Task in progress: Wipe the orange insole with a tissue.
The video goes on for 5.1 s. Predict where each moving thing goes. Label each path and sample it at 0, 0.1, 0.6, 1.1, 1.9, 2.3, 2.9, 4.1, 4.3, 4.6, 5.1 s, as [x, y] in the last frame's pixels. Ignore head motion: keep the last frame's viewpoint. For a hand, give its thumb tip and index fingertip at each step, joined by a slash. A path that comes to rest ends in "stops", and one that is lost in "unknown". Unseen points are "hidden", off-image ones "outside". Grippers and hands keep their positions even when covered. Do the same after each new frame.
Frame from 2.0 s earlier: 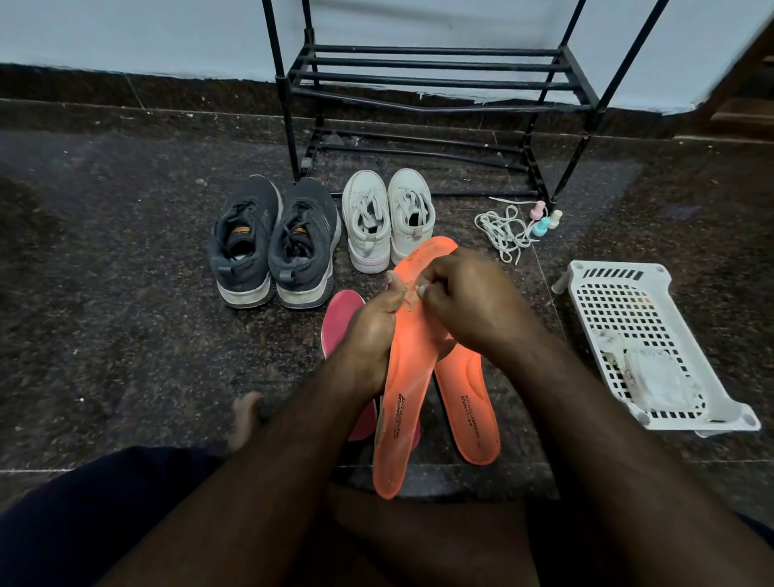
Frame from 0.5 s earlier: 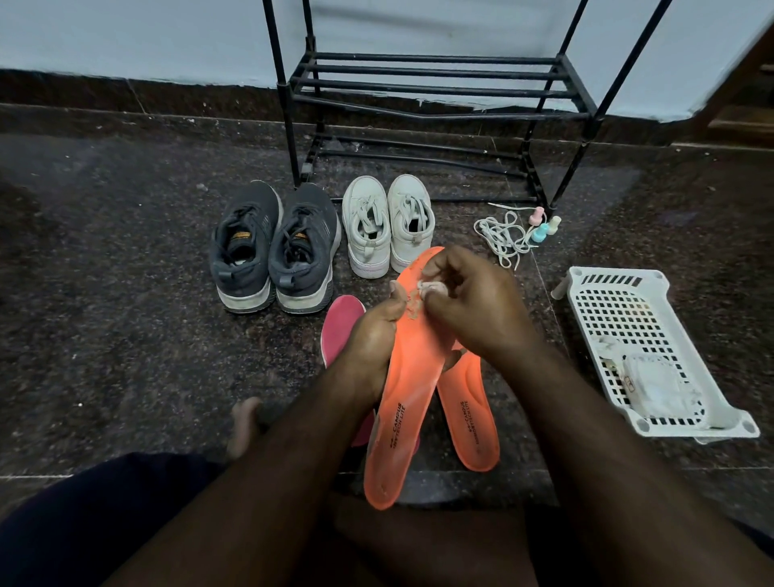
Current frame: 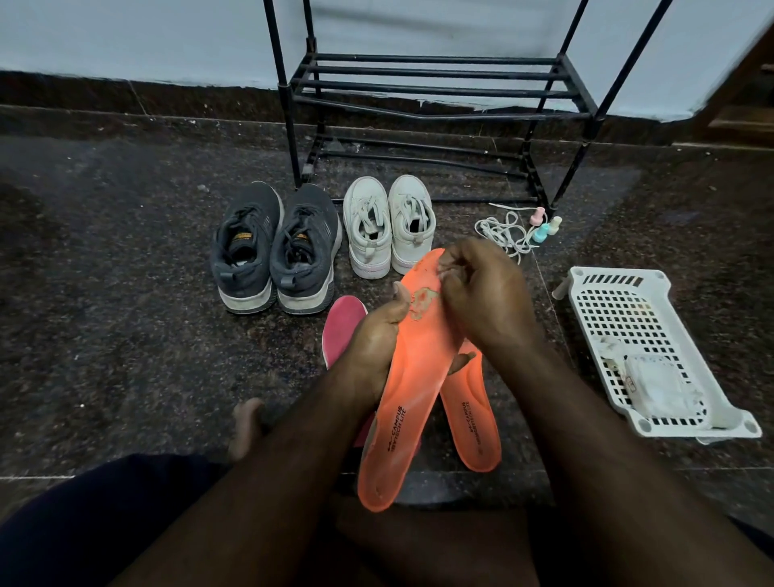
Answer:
orange insole: hidden hidden [405, 351] [423, 334] [411, 309] [407, 301] [406, 302] [399, 302] stops
crumpled white tissue: [447, 274] [445, 269] [455, 261] [458, 261] [440, 280] [436, 287] [426, 318] [400, 334] [411, 310] [401, 329] [415, 306]
right hand: [453, 276]/[444, 265] [446, 269]/[443, 255] [451, 261]/[458, 247] [453, 267]/[459, 254] [441, 279]/[435, 272] [449, 283]/[438, 273] [429, 318]/[431, 310] [405, 328]/[402, 327] [420, 307]/[419, 306] [407, 325]/[410, 315] [420, 305]/[409, 295]

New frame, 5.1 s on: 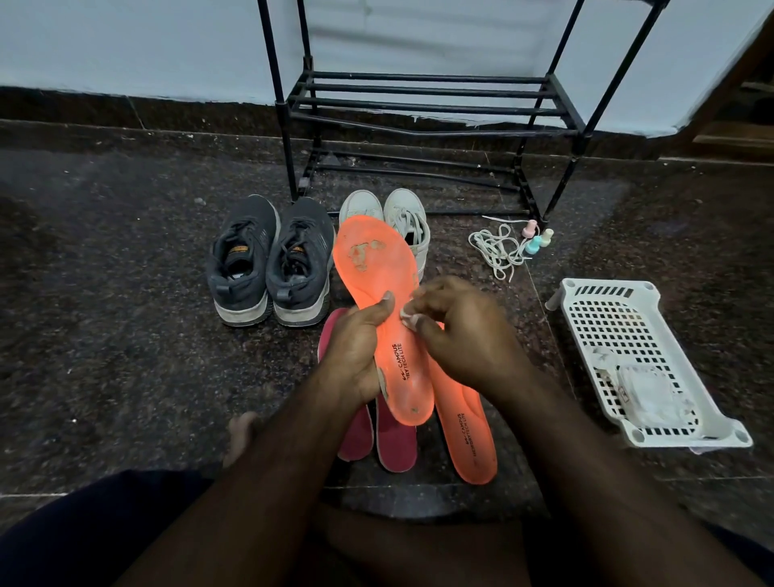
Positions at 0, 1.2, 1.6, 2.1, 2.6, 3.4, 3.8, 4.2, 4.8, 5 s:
orange insole: [394, 315] [393, 309] [392, 306] [390, 305] [406, 295] [408, 280] [408, 283] [407, 283] [399, 287] [401, 291]
crumpled white tissue: [410, 320] [383, 362] [383, 361] [392, 353] [431, 291] [397, 332] [397, 334] [397, 333] [421, 306] [422, 303]
left hand: [398, 298]/[410, 297] [374, 284]/[411, 297] [377, 285]/[407, 299] [371, 282]/[413, 296] [397, 283]/[432, 288] [387, 294]/[431, 307] [388, 298]/[433, 314] [387, 296]/[430, 313] [396, 288]/[424, 288] [405, 301]/[420, 293]
right hand: [415, 318]/[404, 309] [388, 359]/[382, 368] [387, 356]/[379, 367] [394, 340]/[388, 340] [433, 286]/[433, 276] [404, 327]/[394, 324] [400, 329]/[393, 320] [402, 329]/[394, 324] [419, 303]/[417, 301] [423, 301]/[419, 296]

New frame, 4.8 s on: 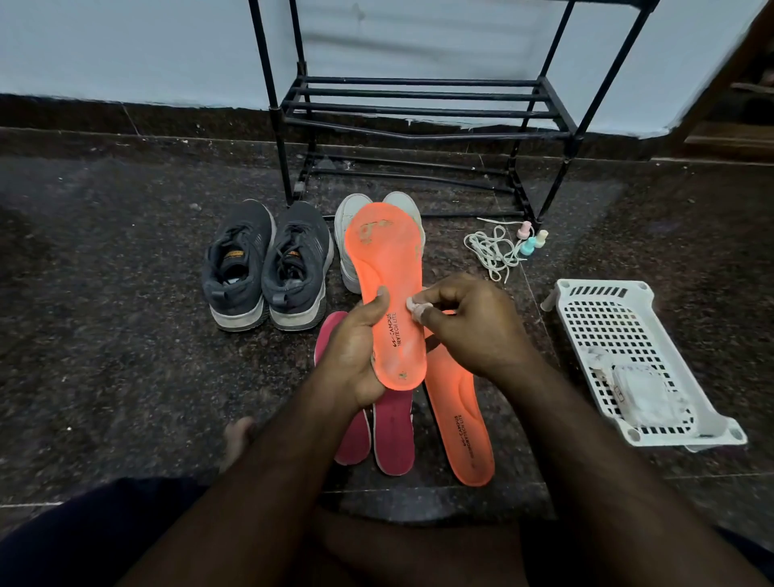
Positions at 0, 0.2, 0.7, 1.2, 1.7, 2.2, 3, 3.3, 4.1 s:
orange insole: [394, 290] [396, 294] [387, 292] [379, 286] [372, 284] [368, 280] [365, 286] [361, 282] [358, 281]
crumpled white tissue: [416, 309] [417, 306] [410, 327] [403, 319] [395, 334] [391, 337] [387, 341] [385, 354] [381, 360]
left hand: [391, 291]/[419, 291] [400, 304]/[415, 295] [389, 304]/[397, 294] [383, 301]/[391, 290] [377, 298]/[382, 289] [377, 295]/[379, 285] [374, 300]/[375, 285] [370, 298]/[369, 281] [371, 294]/[370, 278]
right hand: [414, 306]/[412, 303] [418, 304]/[414, 299] [418, 324]/[409, 321] [405, 318]/[401, 313] [396, 340]/[389, 321] [395, 335]/[385, 325] [397, 335]/[382, 325] [389, 352]/[376, 345] [391, 359]/[383, 365]

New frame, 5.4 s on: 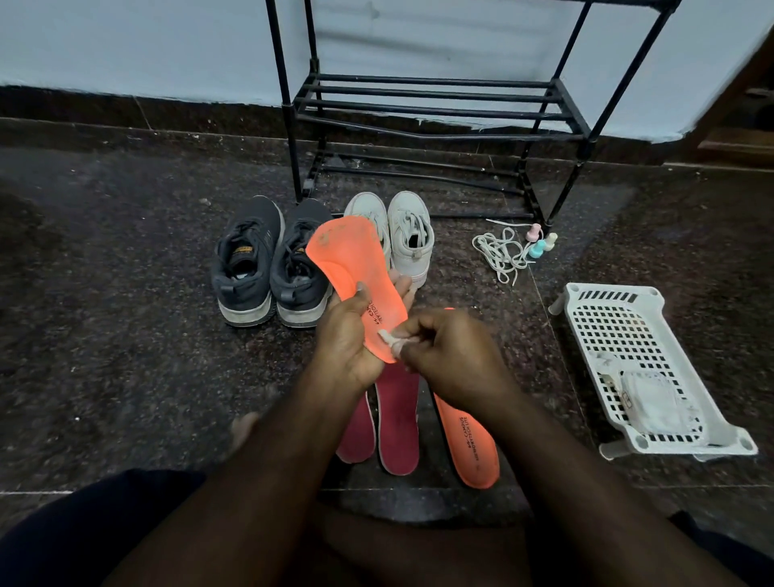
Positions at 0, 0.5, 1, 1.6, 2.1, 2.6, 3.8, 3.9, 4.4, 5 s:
orange insole: [366, 282] [355, 266] [380, 283] [381, 280] [378, 283] [376, 286] [384, 290] [390, 293] [409, 296] [422, 296]
crumpled white tissue: [393, 341] [396, 320] [423, 306] [377, 351] [389, 367] [406, 337] [388, 346] [406, 313] [401, 322] [442, 289]
left hand: [369, 287]/[385, 276] [361, 273]/[375, 266] [343, 264]/[419, 273] [355, 273]/[417, 290] [345, 273]/[416, 286] [348, 271]/[415, 282] [355, 274]/[424, 291] [366, 276]/[427, 289] [391, 292]/[432, 306] [408, 297]/[432, 297]
right hand: [398, 346]/[393, 339] [405, 328]/[400, 305] [438, 307]/[421, 288] [379, 350]/[362, 344] [397, 364]/[380, 364] [414, 333]/[401, 330] [385, 343]/[378, 337] [407, 316]/[401, 301] [410, 330]/[401, 317] [458, 293]/[448, 287]

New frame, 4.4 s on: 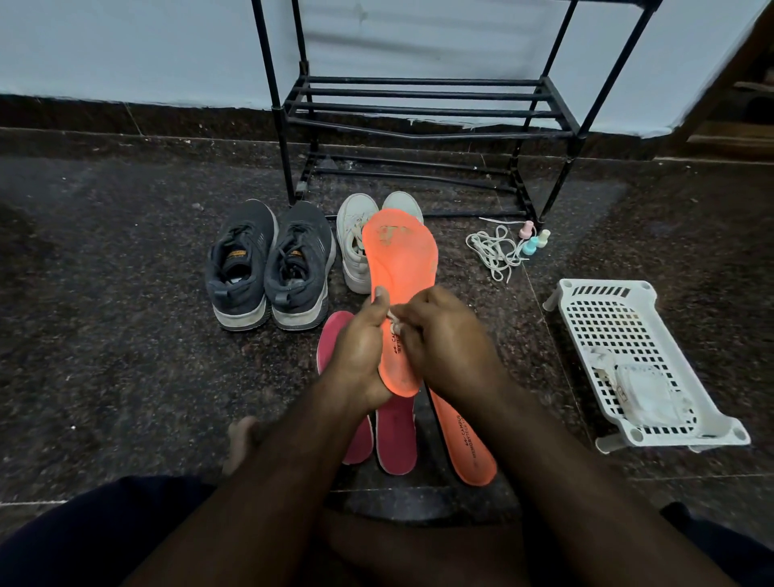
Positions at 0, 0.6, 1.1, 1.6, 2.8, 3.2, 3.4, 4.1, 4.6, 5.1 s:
orange insole: [403, 295] [415, 295] [411, 302] [411, 304] [409, 339] [411, 337] [413, 345] [408, 336] [386, 317] [394, 302]
crumpled white tissue: [395, 322] [435, 288] [405, 325] [412, 311] [415, 305] [421, 296] [440, 294] [413, 304] [387, 338] [417, 297]
left hand: [385, 292]/[425, 305] [401, 296]/[425, 296] [401, 295]/[429, 308] [400, 298]/[431, 307] [394, 296]/[441, 316] [397, 294]/[445, 316] [397, 297]/[450, 321] [387, 296]/[434, 302] [349, 280]/[417, 291] [374, 281]/[426, 290]
right hand: [404, 330]/[395, 317] [450, 292]/[441, 286] [421, 327]/[406, 323] [428, 317]/[417, 312] [428, 312]/[413, 309] [442, 299]/[431, 292] [458, 297]/[441, 284] [432, 310]/[417, 299] [397, 345]/[387, 340] [419, 301]/[417, 291]

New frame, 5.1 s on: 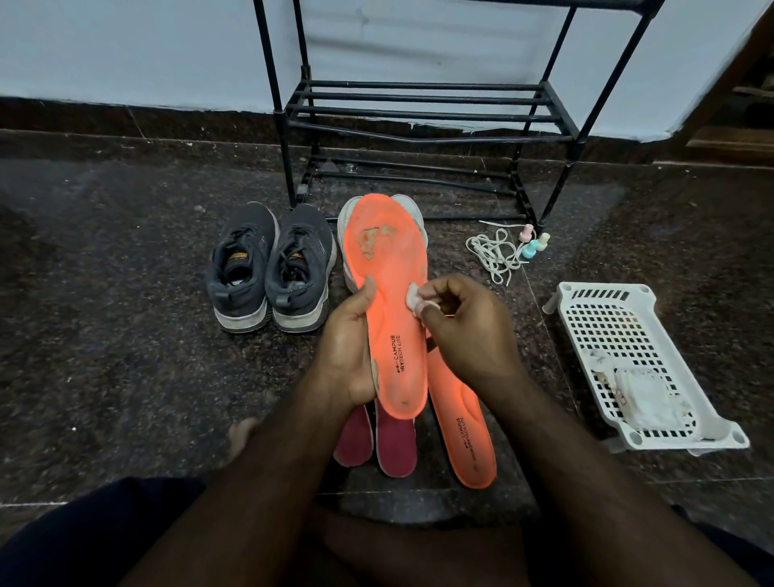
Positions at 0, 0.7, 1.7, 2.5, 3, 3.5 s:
orange insole: [394, 305] [379, 292] [359, 292] [358, 294] [356, 293] [411, 326]
crumpled white tissue: [417, 300] [392, 343] [388, 332] [391, 333] [389, 362] [448, 284]
left hand: [375, 284]/[427, 292] [362, 286]/[412, 293] [345, 282]/[393, 284] [345, 284]/[384, 281] [344, 282]/[378, 278] [410, 317]/[431, 312]
right hand: [420, 304]/[417, 294] [397, 341]/[394, 344] [393, 343]/[384, 320] [397, 331]/[391, 327] [393, 358]/[390, 366] [441, 284]/[440, 278]

